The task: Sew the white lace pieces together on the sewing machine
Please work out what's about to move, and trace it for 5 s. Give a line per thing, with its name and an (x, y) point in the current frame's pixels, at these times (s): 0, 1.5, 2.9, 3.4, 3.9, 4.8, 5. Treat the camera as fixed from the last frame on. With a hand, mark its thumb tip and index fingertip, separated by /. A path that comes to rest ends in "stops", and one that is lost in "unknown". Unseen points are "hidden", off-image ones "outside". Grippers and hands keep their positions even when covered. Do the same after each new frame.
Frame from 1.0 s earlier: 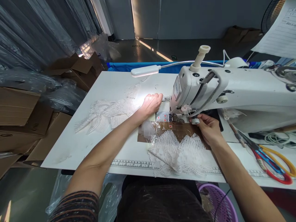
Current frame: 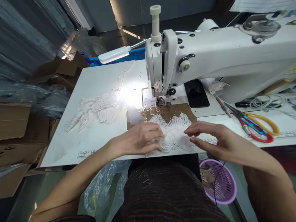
stack of white scalloped lace pieces: (173, 133) (132, 132) (121, 122) stops
white fabric bundle with paper label: (214, 86) (214, 86) (214, 86) (214, 86) (214, 86) (218, 105) (217, 105)
sheer white mesh strips: hidden (194, 102) (227, 96) (227, 96) (217, 113) (208, 108) hidden
left hand: (162, 148)/(162, 140) (112, 137)/(118, 127) (184, 131)/(192, 120) (186, 121)/(182, 123) (200, 119)/(208, 106) (209, 111)/(207, 107) (209, 112)/(201, 109)
right hand: (192, 143)/(185, 136) (205, 108)/(198, 100) unknown

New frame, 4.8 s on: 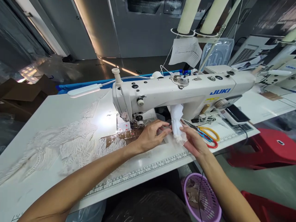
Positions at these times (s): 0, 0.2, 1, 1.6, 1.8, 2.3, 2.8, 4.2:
white fabric bundle with paper label: (178, 125) (176, 125) (168, 139) (169, 133) (170, 133) (166, 135) (157, 137) (169, 117)
left hand: (171, 131)/(170, 127) (171, 132)/(166, 130) (165, 140)/(164, 139) (161, 147)/(161, 145) (161, 151)/(162, 143) (156, 147)/(154, 148) (150, 152)/(154, 152) (145, 185)/(153, 174)
right hand: (180, 128)/(176, 125) (175, 128)/(173, 124) (169, 140)/(163, 137) (169, 135)/(166, 130) (169, 136)/(166, 129) (167, 137)/(164, 133) (160, 136)/(156, 135) (172, 116)/(173, 110)

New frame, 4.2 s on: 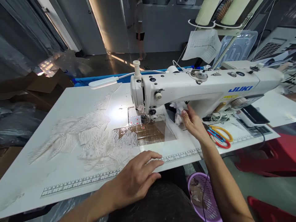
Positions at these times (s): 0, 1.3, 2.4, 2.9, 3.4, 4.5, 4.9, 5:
white lace piece: hidden hidden (116, 159) (128, 165) (129, 157) (141, 137) (143, 172) (145, 175)
stack of white scalloped lace pieces: (109, 148) (113, 156) (105, 164) (95, 172) (89, 166) (75, 150) stops
white fabric bundle with paper label: (179, 113) (187, 114) stops
left hand: (157, 174)/(165, 165) (108, 163)/(112, 152) (99, 169)/(102, 167) (106, 153)/(110, 144) (97, 159)/(95, 161) (132, 138)/(137, 133) (143, 157)/(153, 141) (139, 157)/(148, 144)
right hand: (184, 112)/(184, 106) (140, 149)/(139, 147) (129, 162)/(127, 161) (131, 156)/(135, 158) (136, 155)/(135, 158) (150, 125)/(156, 131) (141, 168)/(143, 166) (146, 170)/(148, 169)

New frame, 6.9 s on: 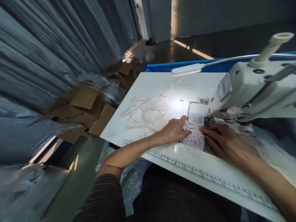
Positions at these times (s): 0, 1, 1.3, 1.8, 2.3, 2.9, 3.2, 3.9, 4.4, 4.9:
white lace piece: (193, 136) (187, 134) (185, 134) (191, 134) (191, 130) (192, 130) (191, 130) (194, 138) (193, 135) (193, 135)
pile of pointed white lace pieces: (146, 105) (151, 98) (153, 95) (146, 95) stops
left hand: (192, 132)/(189, 120) (146, 106)/(146, 99) (148, 102)/(150, 94) (187, 146)/(194, 143) (196, 148)/(194, 148) (196, 147)/(196, 146) (197, 147)/(196, 147) (202, 135)/(203, 132) (201, 131)/(202, 123) (199, 132)/(203, 123)

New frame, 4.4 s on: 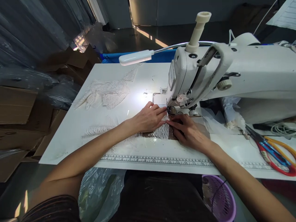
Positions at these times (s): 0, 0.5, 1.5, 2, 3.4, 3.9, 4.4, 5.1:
white lace piece: (160, 128) (161, 129) (161, 127) (161, 126) (160, 115) (162, 115) (161, 115) (162, 112)
left hand: (166, 123)/(167, 115) (165, 124)/(167, 114) (165, 124)/(168, 114) (164, 124)/(167, 114) (164, 127)/(164, 126) (164, 128)/(162, 128) (166, 124)/(165, 123) (164, 127)/(166, 128)
right hand: (175, 130)/(166, 123) (175, 130)/(165, 122) (174, 129)/(165, 122) (175, 130)/(166, 122) (179, 122)/(172, 119) (181, 120)/(176, 118) (171, 126)/(169, 123) (177, 125)/(169, 118)

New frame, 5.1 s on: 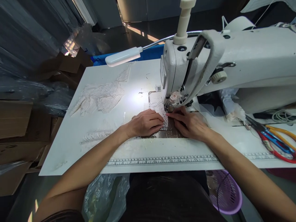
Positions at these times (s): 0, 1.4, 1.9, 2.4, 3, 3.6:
white lace piece: (159, 112) (157, 110) (156, 107) (155, 104) (155, 101) (153, 100)
left hand: (163, 127)/(164, 127) (159, 132)/(163, 129) (162, 130)/(164, 123) (161, 128)/(165, 119) (163, 125)/(165, 113) (163, 126)/(165, 110)
right hand: (176, 123)/(166, 117) (174, 124)/(165, 120) (173, 121)/(165, 116) (172, 121)/(166, 115) (173, 121)/(165, 115) (177, 112)/(176, 112)

